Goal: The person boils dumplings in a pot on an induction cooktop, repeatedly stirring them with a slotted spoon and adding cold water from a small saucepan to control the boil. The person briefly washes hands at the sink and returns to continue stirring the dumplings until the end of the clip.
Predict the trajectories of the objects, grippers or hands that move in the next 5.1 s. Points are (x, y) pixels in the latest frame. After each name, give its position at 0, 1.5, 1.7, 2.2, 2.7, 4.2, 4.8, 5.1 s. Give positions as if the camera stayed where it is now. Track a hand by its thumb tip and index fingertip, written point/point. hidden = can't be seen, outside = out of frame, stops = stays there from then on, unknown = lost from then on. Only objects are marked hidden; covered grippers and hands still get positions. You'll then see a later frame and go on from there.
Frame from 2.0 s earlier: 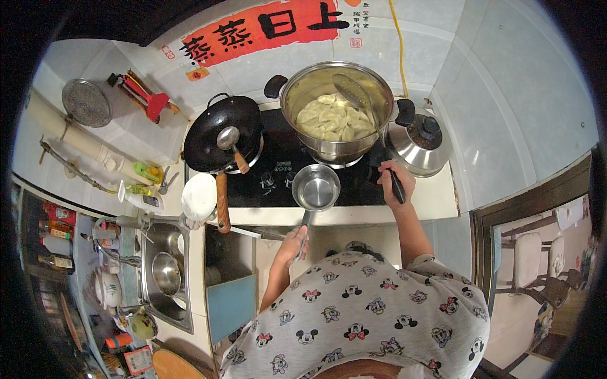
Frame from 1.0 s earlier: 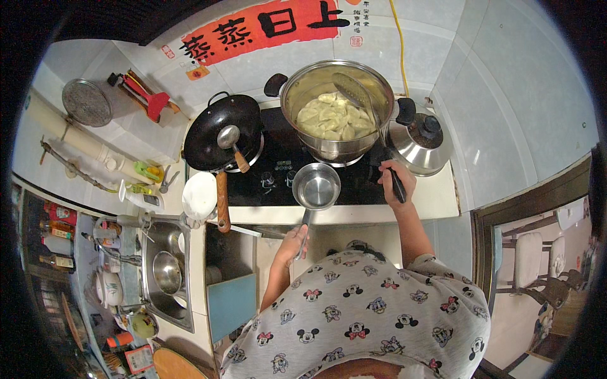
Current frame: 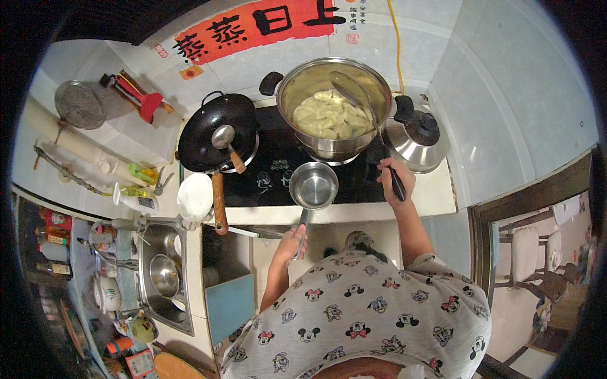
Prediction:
slotted spoon with black handle: (353, 94) (379, 101) (377, 101) (377, 100) (379, 99) (373, 98) (361, 99) (354, 88)
left hand: (303, 225)/(305, 238) (321, 208)/(316, 218) (332, 203)/(326, 213) (337, 201)/(331, 211) (338, 202)/(331, 210) (330, 207)/(325, 214) (314, 218)/(310, 224) (310, 235)/(305, 240)
right hand: (384, 168)/(383, 164) (381, 161)/(383, 155) (380, 160)/(381, 153) (380, 158)/(382, 152) (381, 158)/(383, 150) (380, 158)/(381, 149) (378, 157)/(376, 151) (404, 147)/(397, 141)

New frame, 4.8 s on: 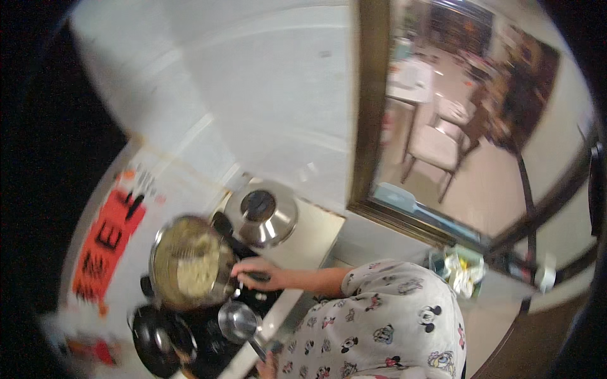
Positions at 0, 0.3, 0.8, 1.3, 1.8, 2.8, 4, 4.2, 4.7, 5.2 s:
small steel saucepan: (240, 323) (244, 318) (246, 326) (239, 343) (228, 353) (152, 292) (148, 262) (144, 263) (135, 263) (131, 261)
slotted spoon with black handle: (194, 256) (186, 249) (191, 262) (192, 280) (198, 251) (177, 232) (188, 227) stops
left hand: (266, 338)/(269, 343) (277, 348)/(279, 354) (288, 352)/(288, 357) (289, 364)/(291, 369) (286, 373)/(289, 378) (200, 333)/(206, 340) (181, 299)/(185, 305) (177, 298)/(180, 305) (167, 296)/(169, 306) (163, 292)/(163, 301)
right hand: (243, 278)/(238, 277) (251, 252)/(245, 252) (233, 239)/(229, 239) (203, 255)/(205, 253) (210, 244)/(207, 239) (243, 239)/(237, 237) (256, 234)/(250, 231) stops

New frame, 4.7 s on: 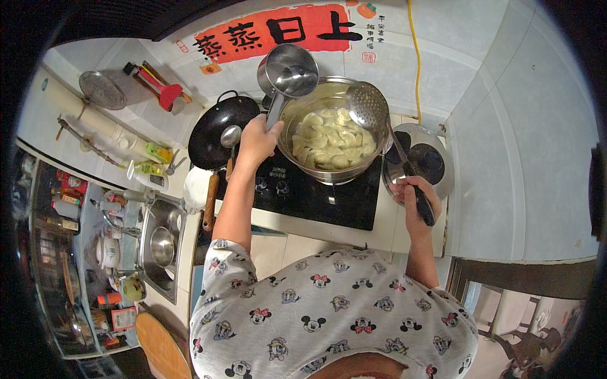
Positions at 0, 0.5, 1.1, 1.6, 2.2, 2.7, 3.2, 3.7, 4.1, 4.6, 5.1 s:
small steel saucepan: (288, 74) (287, 69) (260, 101) (235, 181) (251, 198) (264, 200) (264, 203) (266, 200) (265, 198) (265, 199) (270, 204)
slotted spoon with black handle: (370, 109) (373, 110) (351, 115) (311, 149) (346, 128) (338, 133) (312, 140) (353, 124) (329, 147) (345, 119) (349, 125)
left hand: (282, 123)/(273, 131) (283, 117)/(273, 122) (248, 172)/(244, 181) (237, 249)/(235, 255) (253, 262)/(251, 265) (263, 262)/(262, 264) (266, 266)/(264, 269) (267, 264)/(264, 268) (263, 261)/(261, 264) (258, 262)/(256, 265) (261, 264)/(258, 268)
right hand: (408, 186)/(405, 180) (409, 186)/(408, 180) (404, 176)/(402, 169) (360, 157)/(356, 153) (369, 143)/(368, 136) (393, 162)/(391, 155) (346, 153)/(344, 148) (384, 160)/(383, 151) (379, 169)/(376, 162) (370, 183)/(368, 172) (370, 210)/(370, 200)

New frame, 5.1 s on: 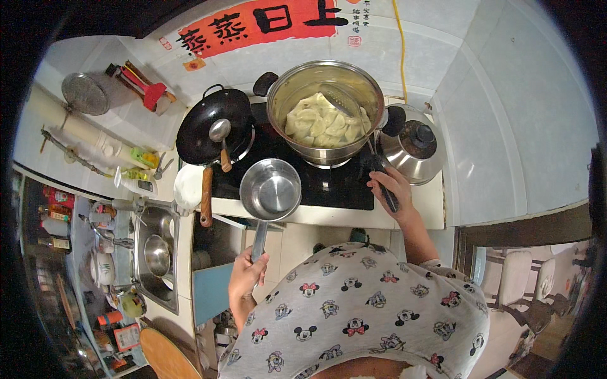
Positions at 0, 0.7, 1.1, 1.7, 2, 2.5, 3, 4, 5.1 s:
small steel saucepan: (270, 191) (284, 196) (297, 192) (296, 193) (297, 193) (297, 189) (289, 194) (259, 178) (253, 123)
slotted spoon with black handle: (344, 102) (342, 101) (355, 102) (369, 111) (371, 111) (357, 105) (343, 82) (350, 87) (361, 89)
left hand: (268, 255)/(264, 260) (282, 252)/(279, 257) (291, 247)/(287, 250) (295, 224)/(289, 226) (300, 219)/(294, 220) (285, 242)/(280, 244) (289, 250)/(285, 252) (267, 254)/(265, 258) (257, 204)/(256, 212)
right hand: (374, 185)/(374, 174) (378, 185)/(377, 176) (383, 185)/(384, 176) (372, 177)/(376, 169) (374, 176)/(379, 166) (376, 181)/(377, 170) (407, 164)/(401, 155) (411, 150)/(407, 143) (417, 155)/(413, 148)

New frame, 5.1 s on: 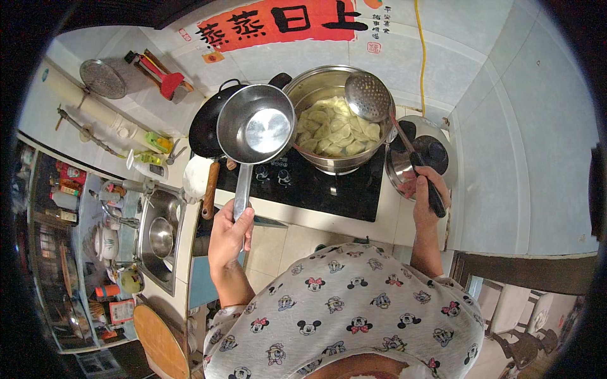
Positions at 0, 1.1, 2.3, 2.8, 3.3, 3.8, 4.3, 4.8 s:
small steel saucepan: (256, 127) (291, 94) (306, 100) (313, 101) (313, 97) (307, 86) (291, 79) (284, 77)
slotted spoon with black handle: (370, 100) (372, 105) (378, 123) (380, 125) (375, 128) (366, 103) (374, 92) (375, 91)
left hand: (252, 207)/(251, 214) (281, 162)/(276, 173) (280, 161)/(271, 168) (285, 163)/(280, 170) (285, 158)/(280, 162) (292, 152)/(286, 159) (282, 142)/(277, 150) (276, 139)/(272, 147)
right hand: (420, 177)/(418, 168) (424, 180)/(420, 171) (395, 185)/(393, 175) (397, 184)/(394, 174) (394, 180)/(390, 171) (414, 181)/(409, 171) (430, 180)/(425, 167) (429, 171)/(426, 159)

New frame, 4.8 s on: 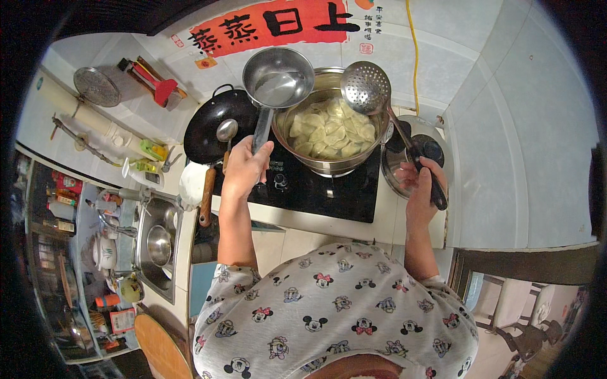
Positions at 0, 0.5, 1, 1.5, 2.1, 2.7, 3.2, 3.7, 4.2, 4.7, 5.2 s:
small steel saucepan: (278, 81) (290, 76) (300, 68) (300, 63) (300, 60) (253, 107) (244, 165) (249, 144) (255, 121) (296, 98) (299, 93)
slotted spoon with black handle: (369, 92) (373, 88) (377, 87) (376, 85) (372, 86) (334, 123) (311, 128) (350, 122) (347, 84) (365, 90) (368, 86)
left hand: (272, 143)/(268, 151) (283, 134)/(278, 144) (294, 121)/(285, 131) (294, 115)/(280, 120) (292, 112)/(282, 120) (242, 182)/(242, 193) (241, 239)/(241, 243) unknown
right hand: (425, 169)/(421, 158) (431, 171)/(427, 160) (434, 172)/(429, 161) (432, 171)/(428, 161) (428, 170)/(424, 160) (399, 147)/(393, 143) (349, 117)/(347, 119) (369, 135)/(369, 129) (393, 161)/(392, 151) (416, 167)/(414, 158) (418, 167)/(416, 158)

